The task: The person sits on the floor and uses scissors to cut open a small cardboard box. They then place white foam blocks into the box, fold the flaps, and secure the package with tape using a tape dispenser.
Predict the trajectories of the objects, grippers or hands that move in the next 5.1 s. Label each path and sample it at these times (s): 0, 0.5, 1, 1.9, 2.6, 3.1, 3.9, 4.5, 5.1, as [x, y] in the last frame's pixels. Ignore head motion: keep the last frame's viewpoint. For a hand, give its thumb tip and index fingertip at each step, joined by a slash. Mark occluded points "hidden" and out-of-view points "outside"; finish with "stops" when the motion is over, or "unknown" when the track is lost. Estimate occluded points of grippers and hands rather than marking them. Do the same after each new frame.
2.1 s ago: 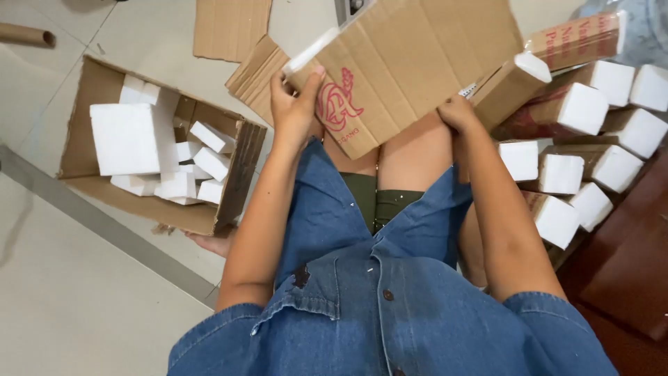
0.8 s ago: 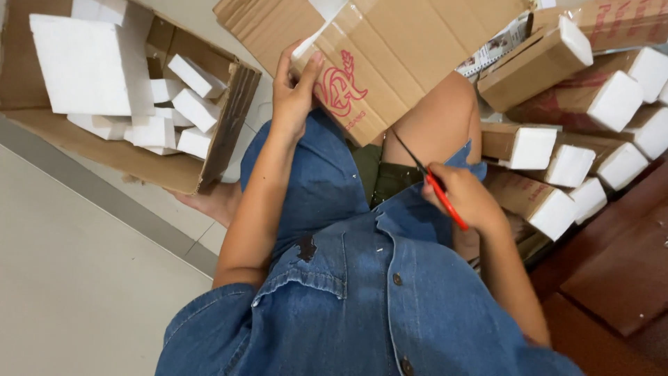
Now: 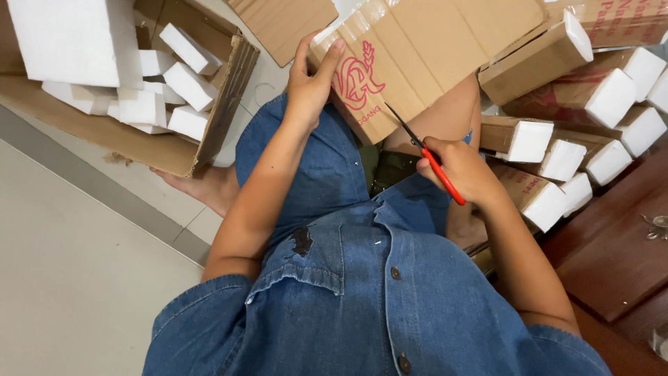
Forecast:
large printed cardboard sheet: [423, 52] [423, 57] [426, 55] [458, 88] [496, 137] [481, 121] [467, 91] [479, 101] [491, 117]
red-handled scissors: [426, 155] [423, 160] [430, 157] [448, 199] [469, 257] [455, 238] [445, 203] [437, 207] [433, 217]
white foam block: [328, 31] [330, 35] [332, 17] [296, 32] stops
left hand: [339, 44]/[331, 34] [344, 51]/[333, 39] [325, 47]/[308, 22] [342, 95]/[332, 99] [358, 123]/[361, 115] [355, 134]/[352, 120] [338, 106]/[328, 88] [350, 121]/[354, 105] [357, 137]/[365, 111]
right hand: [416, 157]/[435, 168] [411, 167]/[434, 176] [412, 170]/[447, 176] [432, 221]/[459, 203] [419, 222]/[414, 184] [430, 248]/[426, 193] [446, 236]/[457, 216] [428, 211]/[438, 209] [408, 222]/[415, 213]

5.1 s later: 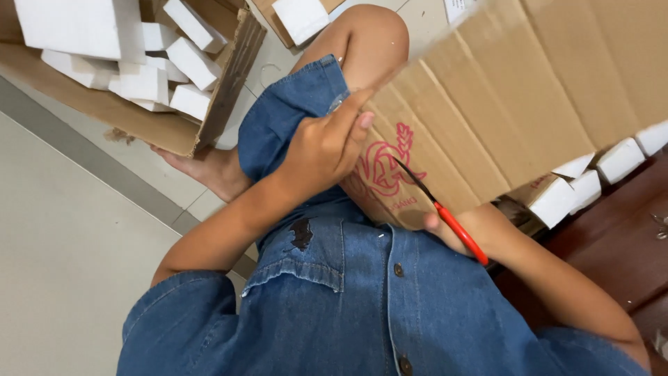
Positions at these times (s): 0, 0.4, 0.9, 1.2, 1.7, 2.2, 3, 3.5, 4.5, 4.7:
large printed cardboard sheet: [506, 104] [503, 103] [337, 50] [308, 22] [298, 84] [286, 111] [276, 107] [278, 112] [169, 44] [65, 19]
red-handled scissors: [438, 208] [432, 201] [469, 176] [487, 165] [420, 183] [410, 167] [413, 166] [407, 165] [433, 129] [415, 159]
left hand: [364, 121]/[374, 94] [361, 119]/[378, 93] outside/[267, 1] [340, 58]/[350, 49] [340, 96]/[352, 132] [375, 135]/[381, 152] [368, 137]/[386, 149] [367, 137]/[383, 150] [273, 140]/[283, 153] [144, 107]/[182, 147]
right hand: [413, 212]/[420, 203] [405, 198]/[405, 185] [492, 200]/[438, 190] [489, 175]/[454, 167] [424, 182]/[405, 200] [418, 165]/[403, 187] [410, 175]/[409, 180] [394, 161]/[405, 181] [434, 113]/[418, 154] [389, 155]/[423, 166]

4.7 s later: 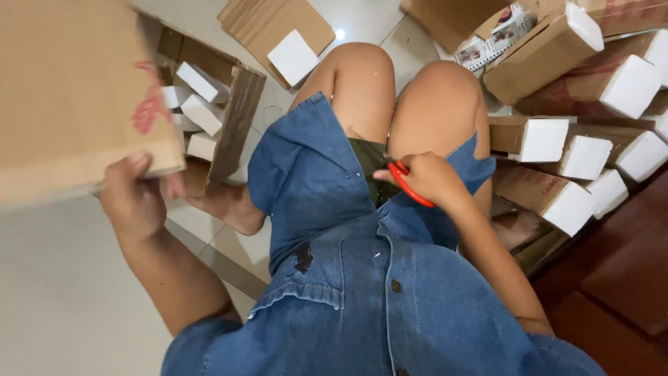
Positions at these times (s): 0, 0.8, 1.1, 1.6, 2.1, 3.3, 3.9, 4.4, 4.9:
large printed cardboard sheet: [78, 99] outside stops
red-handled scissors: [402, 178] [474, 65] [482, 66] stops
white foam block: [293, 57] [293, 57] [293, 57] [293, 57] [293, 57] [282, 54] [428, 211] [417, 224] [416, 229]
small creased cardboard strip: [454, 19] [454, 19] [454, 19] [454, 19] [454, 19] [446, 157] [494, 326] [489, 346] [463, 333]
left hand: [141, 159]/[177, 188] [303, 85]/[305, 70] [357, 150]/[364, 146] [395, 152]/[414, 148] [332, 121]/[336, 122] [308, 70]/[256, 43] [401, 257]/[409, 141] [398, 254]/[404, 160] [423, 274]/[408, 153]
right hand: [376, 175]/[414, 183] [477, 71]/[477, 71] [380, 116]/[377, 80] [354, 164]/[354, 154] [372, 134]/[376, 120] [529, 149]/[529, 119] [457, 245]/[485, 192] [462, 251]/[474, 227] [440, 226]/[460, 207]

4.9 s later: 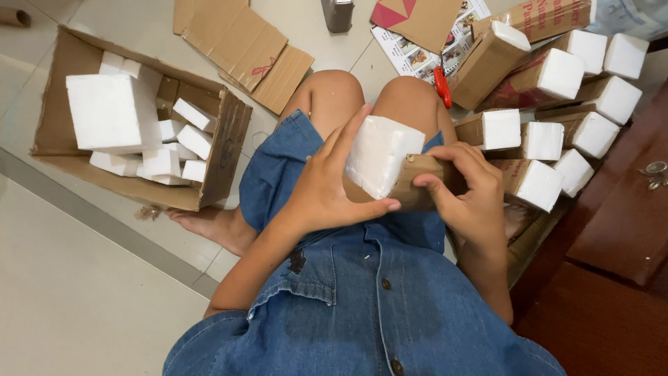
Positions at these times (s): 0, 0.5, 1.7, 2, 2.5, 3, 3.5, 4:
white foam block: [382, 156] [389, 139] [383, 168] [383, 164] [382, 161] [384, 172] [398, 146] [405, 162]
small creased cardboard strip: [415, 183] [398, 190] [377, 208] [390, 207] [413, 143] [407, 143] [380, 80] [371, 110]
left hand: [401, 211]/[369, 103] [393, 204]/[362, 84] [367, 158]/[363, 156] [361, 158]/[352, 164] [362, 158]/[357, 175] [379, 168]/[355, 183] [376, 151]/[373, 168] [379, 160]/[370, 171]
right hand: [413, 176]/[427, 158] [445, 137]/[438, 135] [432, 173]/[404, 131] [439, 175]/[418, 137] [433, 167]/[450, 194] [440, 144]/[465, 130] [467, 82]/[465, 59] [430, 162]/[435, 129]

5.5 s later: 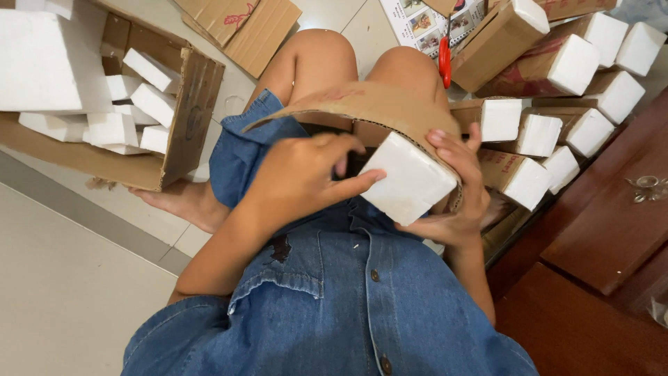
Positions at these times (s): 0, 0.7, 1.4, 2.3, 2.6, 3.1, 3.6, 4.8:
white foam block: [408, 179] [415, 161] [376, 120] [395, 152] [409, 142] [444, 104] [439, 84] [351, 61]
small creased cardboard strip: [371, 104] [454, 87] [439, 96] [348, 196] [350, 180] [416, 175] [397, 140] [306, 85]
left hand: [374, 180]/[360, 155] [360, 154]/[371, 121] [320, 110]/[347, 87] [355, 144]/[364, 128] [359, 128]/[360, 120] [373, 150]/[387, 84] [399, 97]/[386, 64] [318, 127]/[345, 71]
right hand: [380, 216]/[439, 153] [401, 210]/[470, 130] [419, 161]/[437, 158] [415, 180]/[416, 151] [417, 180]/[429, 154] [428, 158]/[454, 147] [427, 124]/[458, 123] [356, 68]/[364, 84]

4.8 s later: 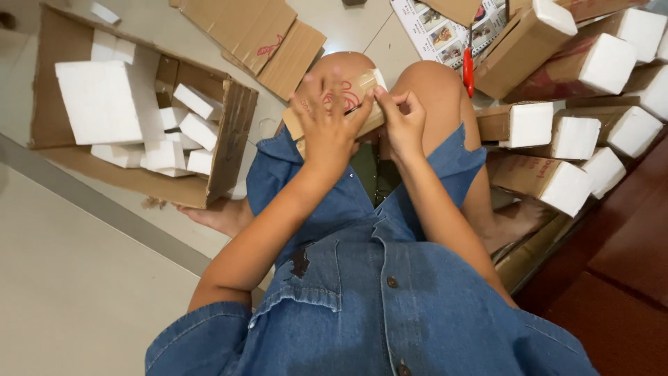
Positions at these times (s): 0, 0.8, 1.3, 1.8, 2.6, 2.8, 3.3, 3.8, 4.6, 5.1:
white foam block: [378, 81] [383, 11] outside [553, 184] [450, 173] [320, 117] outside outside [395, 116] [350, 93]
small creased cardboard strip: [336, 107] [345, 15] [344, 4] [433, 164] [376, 175] [279, 159] [151, 104] [167, 77] [348, 120] [325, 113]
strip of clear tape: hidden outside [386, 10] [463, 87] [387, 82] [360, 58] [342, 42] [388, 47] [387, 43] [367, 93]
left hand: [349, 145]/[373, 92] [356, 48]/[373, 6] [354, 31]/outside [472, 188]/[472, 179] [386, 211]/[378, 159] [308, 188]/[251, 139] [143, 101]/[69, 73] [152, 58]/[124, 31] [370, 137]/[376, 130] [340, 133]/[325, 108]
right hand: [382, 87]/[391, 102] outside [390, 15]/[390, 26] outside [374, 8]/[374, 14] [368, 32]/[370, 33] [483, 57]/[491, 65] [598, 81]/[585, 93] outside [371, 92]/[365, 93]

